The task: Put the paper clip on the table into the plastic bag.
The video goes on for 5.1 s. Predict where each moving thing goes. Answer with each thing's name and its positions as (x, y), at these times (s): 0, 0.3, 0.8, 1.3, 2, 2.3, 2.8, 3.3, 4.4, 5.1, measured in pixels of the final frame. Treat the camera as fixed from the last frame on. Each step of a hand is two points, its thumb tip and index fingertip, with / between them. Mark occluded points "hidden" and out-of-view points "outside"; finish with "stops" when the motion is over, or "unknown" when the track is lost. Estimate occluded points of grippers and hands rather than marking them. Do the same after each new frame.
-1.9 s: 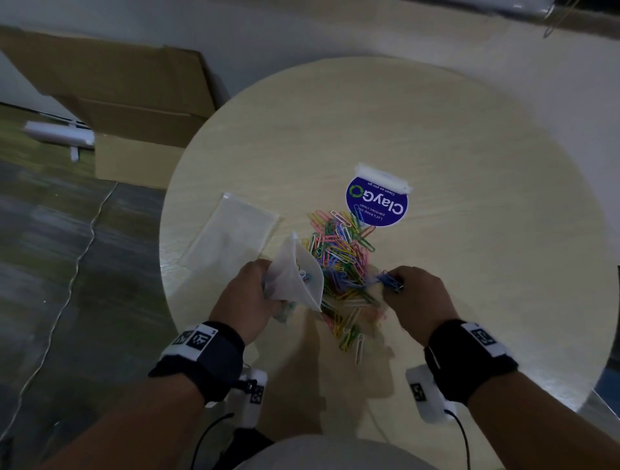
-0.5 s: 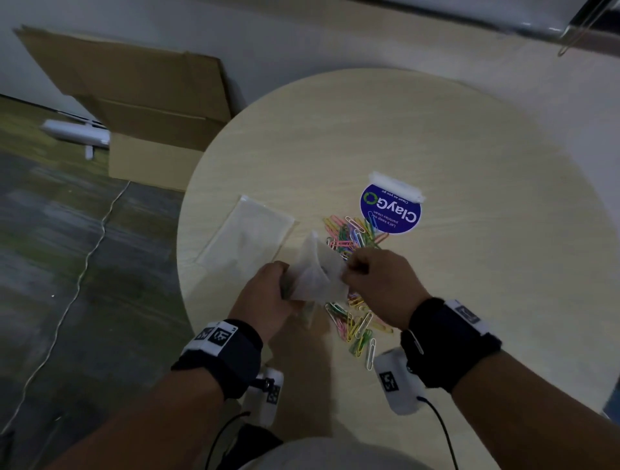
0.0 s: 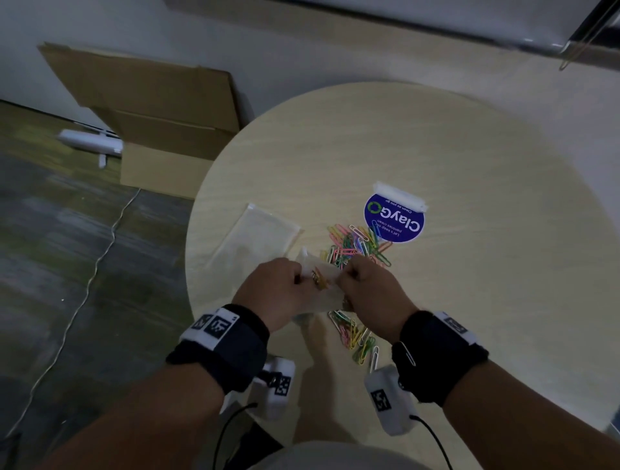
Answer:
translucent plastic zip bag: (320, 284) (311, 284) (310, 276) (294, 286) (308, 278) (314, 277) (320, 274) (315, 276) stops
left hand: (315, 272)/(289, 293) (301, 263)/(287, 286) (307, 306)/(297, 276) (293, 309)/(286, 283) (294, 305)/(287, 273) (297, 304)/(290, 279) (307, 302)/(299, 278) (305, 304)/(297, 282) (294, 308)/(286, 288) (299, 306)/(291, 287)
right hand: (338, 274)/(346, 285) (320, 288)/(334, 295) (351, 273)/(348, 278) (372, 325)/(366, 324) (376, 280)/(379, 278) (392, 278)/(392, 278) (350, 267)/(362, 274) (381, 259)/(381, 251) (361, 286)/(365, 271) (382, 282)/(381, 278)

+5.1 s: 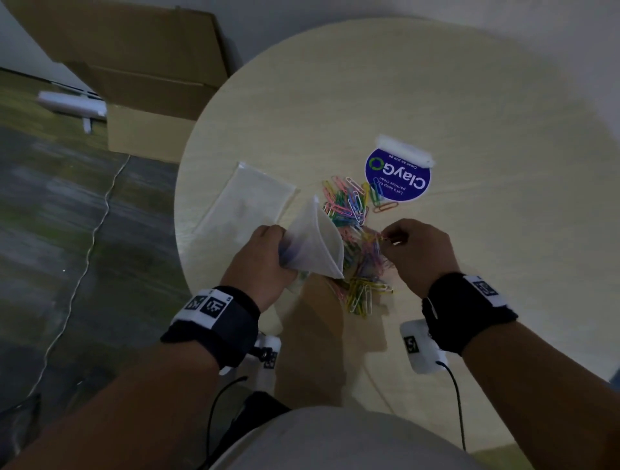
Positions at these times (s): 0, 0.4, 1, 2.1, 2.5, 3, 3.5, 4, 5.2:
translucent plastic zip bag: (313, 242) (317, 239) (312, 241) (304, 237) (297, 238) (292, 242) (298, 235) (304, 236) (292, 236)
bunch of colorful paper clips: (358, 242) (357, 244) (353, 263) (349, 244) (349, 244) (345, 251) (355, 249) (350, 257) (353, 257)
left hand: (295, 270)/(286, 250) (298, 268)/(290, 245) (298, 271)/(288, 249) (289, 223)/(287, 237) (293, 273)/(274, 225) (288, 275)/(269, 228) (292, 271)/(272, 229) (297, 271)/(280, 231) (297, 268)/(273, 234)
right hand: (383, 243)/(382, 239) (372, 223)/(370, 217) (327, 222)/(317, 217) (322, 219)/(326, 229) (331, 198)/(329, 216) (345, 213)/(356, 200) (360, 206)/(359, 203) (326, 231)/(332, 230) (320, 375)/(320, 373)

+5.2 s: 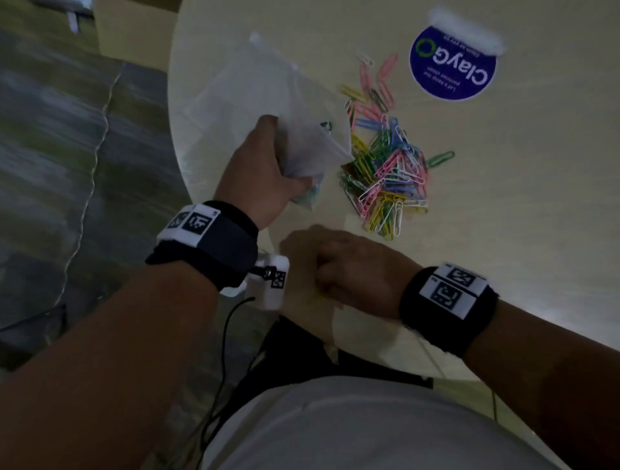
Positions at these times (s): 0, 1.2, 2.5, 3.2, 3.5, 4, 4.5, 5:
translucent plastic zip bag: (310, 134) (316, 136) (331, 135) (333, 134) (327, 136) (319, 142) stops
bunch of colorful paper clips: (386, 165) (385, 164) (399, 146) (391, 149) (398, 112) (398, 112) (390, 119) (377, 126)
left hand: (315, 176)/(286, 132) (315, 177)/(291, 127) (316, 178)/(301, 119) (322, 176)/(310, 134) (318, 182)/(302, 123) (314, 186)/(299, 127) (313, 184)/(298, 129) (310, 187)/(294, 132)
right hand: (335, 296)/(335, 295) (391, 160)/(440, 138) (424, 130)/(420, 124) (351, 90)/(342, 68) (413, 164)/(427, 159) (453, 193)/(462, 176) (414, 188)/(404, 174) (377, 182)/(400, 149)

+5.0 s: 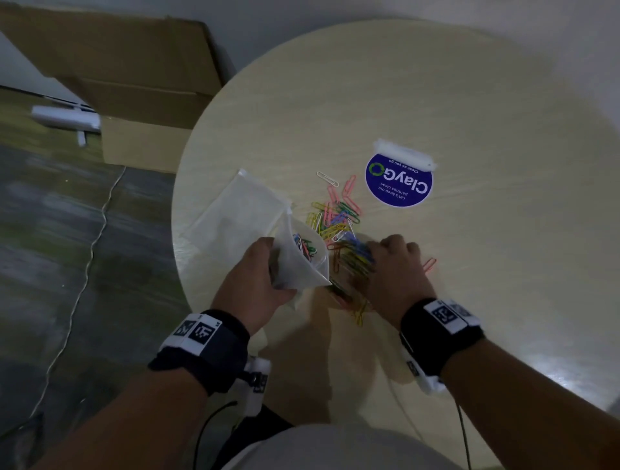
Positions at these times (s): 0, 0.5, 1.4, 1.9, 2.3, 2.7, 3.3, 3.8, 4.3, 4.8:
translucent plastic zip bag: (300, 254) (304, 253) (309, 252) (297, 261) (296, 259) (299, 259) (304, 257) (306, 253) (294, 263) (293, 264)
bunch of colorful paper clips: (346, 244) (348, 246) (346, 282) (344, 247) (344, 247) (337, 235) (341, 235) (337, 227) (332, 237) (338, 257)
left hand: (297, 291)/(280, 246) (299, 291)/(284, 251) (304, 288)/(290, 257) (295, 298)/(280, 252) (295, 297)/(281, 252) (298, 296)/(281, 249) (300, 293)/(283, 248) (300, 289)/(290, 255) (289, 297)/(277, 259) (288, 299)/(275, 255)
right hand: (354, 279)/(370, 249) (375, 273)/(374, 268) (316, 244)/(312, 217) (388, 323)/(398, 322) (421, 270)/(435, 263) (339, 300)/(348, 267) (374, 252)/(366, 249) (322, 247)/(329, 250) (343, 187)/(343, 167) (349, 240)/(344, 219)

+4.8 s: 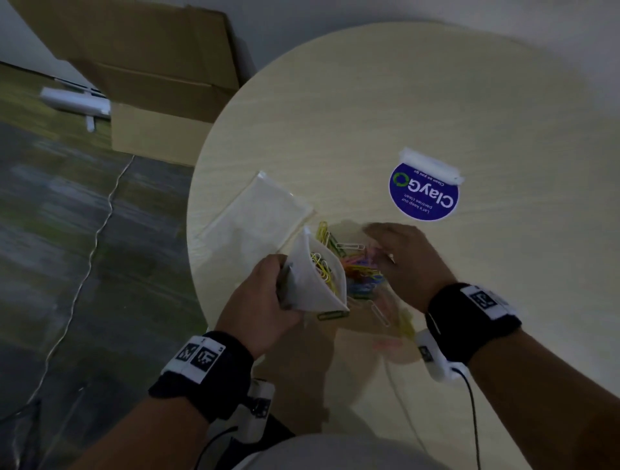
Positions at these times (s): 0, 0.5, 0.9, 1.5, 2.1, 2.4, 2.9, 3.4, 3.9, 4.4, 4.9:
translucent plastic zip bag: (313, 275) (312, 275) (319, 271) (317, 270) (317, 267) (294, 260) (297, 265) (311, 267) (318, 263) (324, 264) (321, 270)
bunch of colorful paper clips: (360, 271) (357, 275) (383, 288) (362, 313) (371, 303) (371, 303) (358, 270) (348, 272) (390, 301) (382, 312) (380, 329)
left hand: (306, 311)/(295, 264) (306, 314)/(292, 264) (311, 311)/(296, 263) (315, 304)/(306, 271) (312, 303)/(298, 260) (291, 297)/(274, 259) (295, 300)/(279, 260) (304, 306)/(289, 258) (311, 303)/(296, 258) (321, 301)/(308, 266) (325, 299)/(293, 261)
right hand: (371, 253)/(366, 230) (367, 276)/(364, 270) (389, 253)/(382, 245) (334, 260)/(332, 248) (362, 278)/(362, 275) (319, 361)/(316, 353) (349, 289)/(364, 251) (352, 289)/(343, 281) (366, 249)/(361, 243) (346, 247)/(331, 232) (347, 255)/(355, 269)

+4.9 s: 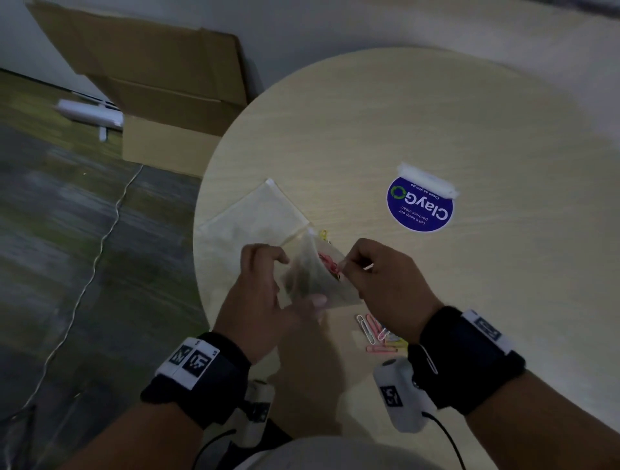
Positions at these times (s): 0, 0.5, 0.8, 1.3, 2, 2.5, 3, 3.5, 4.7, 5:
translucent plastic zip bag: (320, 274) (314, 284) (299, 283) (288, 282) (288, 289) (302, 283) (306, 281) (274, 300) (313, 275) (322, 272)
bunch of colorful paper clips: (380, 333) (380, 333) (380, 333) (380, 333) (335, 291) (356, 303) (382, 330) stops
left hand: (323, 301)/(293, 265) (293, 266)/(284, 287) (277, 265)/(275, 282) (291, 316)/(276, 257) (286, 319)/(273, 261) (297, 318)/(280, 263) (302, 314)/(282, 260) (278, 329)/(262, 279) (305, 312)/(290, 258) (315, 305)/(299, 254)
right hand: (344, 261)/(352, 273) (341, 262)/(356, 274) (317, 266)/(332, 274) (353, 243)/(335, 240) (338, 307)/(341, 284) (361, 315)/(368, 311) (325, 276)/(333, 274) (311, 264)/(321, 260) (361, 267)/(368, 263) (340, 254)/(338, 252)

